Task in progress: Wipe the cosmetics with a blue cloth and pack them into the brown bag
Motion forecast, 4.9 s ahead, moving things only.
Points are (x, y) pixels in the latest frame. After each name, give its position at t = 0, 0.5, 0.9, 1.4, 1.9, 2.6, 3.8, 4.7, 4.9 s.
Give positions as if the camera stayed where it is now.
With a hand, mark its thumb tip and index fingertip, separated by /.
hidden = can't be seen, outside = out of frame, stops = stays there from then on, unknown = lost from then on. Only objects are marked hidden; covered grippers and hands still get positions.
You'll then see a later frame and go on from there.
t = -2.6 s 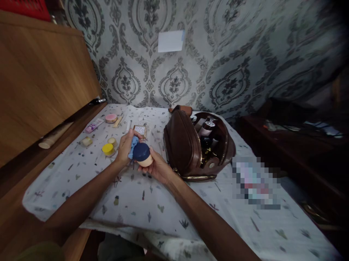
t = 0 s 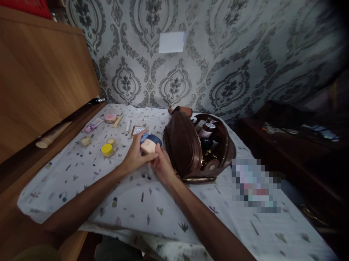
blue cloth: (138, 149) (139, 148) (142, 149) (145, 141) (141, 143) (142, 147) (189, 122) (193, 122) (195, 119)
cream jar with navy lid: (151, 145) (148, 145) (152, 149) (153, 149) (149, 145) (158, 129) (190, 113) hidden hidden
right hand: (156, 142)/(150, 145) (154, 144)/(153, 138) (154, 144)/(155, 141) (156, 142)/(153, 147) (156, 142)/(154, 145) (156, 138)/(161, 117) (189, 116)/(186, 110) unknown

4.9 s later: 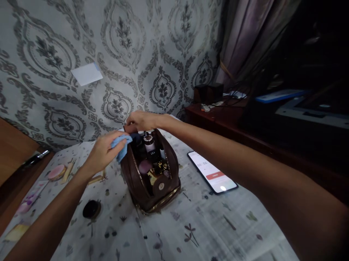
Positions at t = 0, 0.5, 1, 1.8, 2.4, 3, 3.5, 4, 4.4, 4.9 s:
blue cloth: (122, 146) (115, 160) (114, 163) (63, 215) (83, 210) hidden hidden (72, 192) (68, 212) (70, 207)
beige tube with silver cap: (68, 171) (68, 171) (68, 171) (68, 171) (68, 171) (68, 171) (74, 172) (87, 175) (98, 206) (92, 229)
left hand: (126, 140)/(130, 138) (115, 166)/(130, 159) (114, 168)/(127, 157) (60, 208)/(66, 196) (87, 210)/(93, 204) (70, 177)/(66, 173) (70, 180)/(66, 177) (77, 195)/(79, 189) (78, 204)/(84, 197) (78, 194)/(80, 196)
right hand: (133, 131)/(130, 131) (132, 131)/(127, 138) (131, 149)/(126, 147) (91, 230)/(82, 220) (96, 220)/(94, 195) (97, 220)/(91, 208) (96, 221)/(90, 208) (94, 200)/(95, 193) (88, 199)/(93, 198) (65, 238)/(81, 222)

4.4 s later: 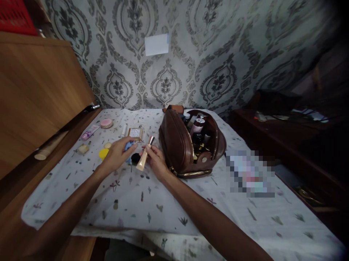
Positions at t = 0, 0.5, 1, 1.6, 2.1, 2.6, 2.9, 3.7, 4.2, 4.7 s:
blue cloth: (129, 148) (129, 146) (131, 148) (126, 149) (125, 150) (125, 150) (126, 150) (125, 149) (131, 152) (132, 157)
beige tube with silver cap: (145, 155) (140, 167) (141, 161) (138, 165) (138, 165) (137, 159) (138, 159) (139, 163) (139, 156) (136, 161)
left hand: (138, 146)/(138, 144) (136, 140)/(135, 143) (139, 147)/(136, 143) (136, 142)/(133, 145) (134, 140)/(129, 147) (133, 140)/(129, 147) (134, 140)/(131, 146) (132, 138)/(131, 144) (141, 148)/(145, 148) (142, 151)/(138, 162)
right hand: (145, 146)/(142, 148) (130, 161)/(134, 159) (136, 154)/(135, 159) (134, 156)/(133, 159) (133, 158)/(133, 162) (133, 160)/(132, 161) (136, 163)/(136, 158) (135, 155)/(136, 161) (138, 152)/(136, 159) (144, 147)/(142, 144)

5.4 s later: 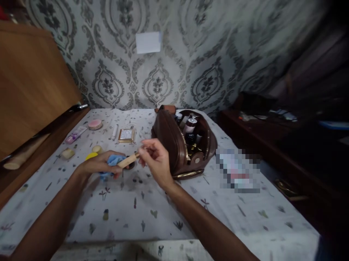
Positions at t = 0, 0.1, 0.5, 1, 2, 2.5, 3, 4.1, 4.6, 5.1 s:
blue cloth: (113, 163) (112, 162) (135, 169) (160, 175) (177, 160) (174, 161) (173, 161) (173, 161) (171, 160) (117, 138)
beige tube with silver cap: (129, 160) (129, 160) (151, 171) (197, 189) (275, 126) (265, 113) (188, 130) hidden (184, 127) (184, 127)
left hand: (123, 172)/(126, 168) (120, 172)/(124, 169) (146, 182)/(145, 177) (171, 189)/(171, 179) (182, 157)/(190, 149) (181, 158)/(186, 149) (180, 159)/(186, 150) (179, 160)/(187, 150) (178, 161)/(184, 149) (124, 127)/(124, 127)
right hand: (139, 149)/(141, 146) (136, 154)/(135, 149) (154, 177)/(149, 167) (225, 202)/(227, 194) (274, 147)/(264, 146) (248, 133)/(237, 128) (188, 125)/(183, 127) (183, 120)/(175, 119) (161, 195)/(169, 194) (143, 179)/(144, 175)

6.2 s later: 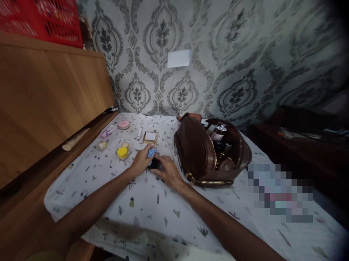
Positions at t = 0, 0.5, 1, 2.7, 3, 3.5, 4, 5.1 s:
blue cloth: (151, 154) (142, 144) hidden (159, 141) (159, 141) (157, 142) (168, 150) (162, 143)
slim white cosmetic tube: (139, 134) (139, 134) (139, 134) (159, 152) (159, 153) (160, 151) (165, 144) (161, 152)
left hand: (155, 153)/(155, 150) (141, 148)/(146, 137) (140, 141)/(142, 139) (166, 138)/(163, 139) (168, 139)/(164, 141) (165, 137)/(162, 139) (180, 150)/(176, 151) (174, 140)/(170, 137)
right hand: (151, 169)/(152, 159) (155, 167)/(154, 156) (156, 170)/(156, 157) (166, 155)/(164, 159) (166, 156)/(164, 159) (168, 153)/(168, 156) (173, 150)/(172, 155) (169, 153)/(166, 160)

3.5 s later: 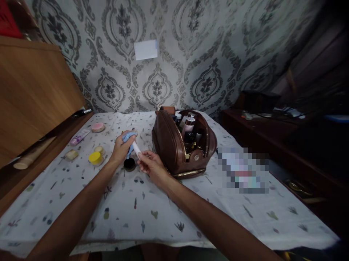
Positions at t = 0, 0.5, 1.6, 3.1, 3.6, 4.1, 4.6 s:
blue cloth: (129, 142) (140, 149) (132, 143) (134, 152) (132, 144) (172, 153) (169, 156)
slim white cosmetic tube: (137, 150) (141, 142) (137, 151) (140, 152) (133, 162) (207, 149) (178, 128)
left hand: (136, 135)/(134, 138) (151, 147)/(150, 149) (143, 139)/(142, 135) (139, 144)/(146, 145) (135, 132)/(142, 140) (179, 151)/(184, 144) (172, 153)/(186, 141)
right hand: (137, 154)/(141, 156) (143, 149)/(145, 153) (136, 154)/(137, 160) (140, 153)/(143, 155) (133, 164)/(133, 159) (241, 150)/(243, 140) (195, 122)/(196, 119)

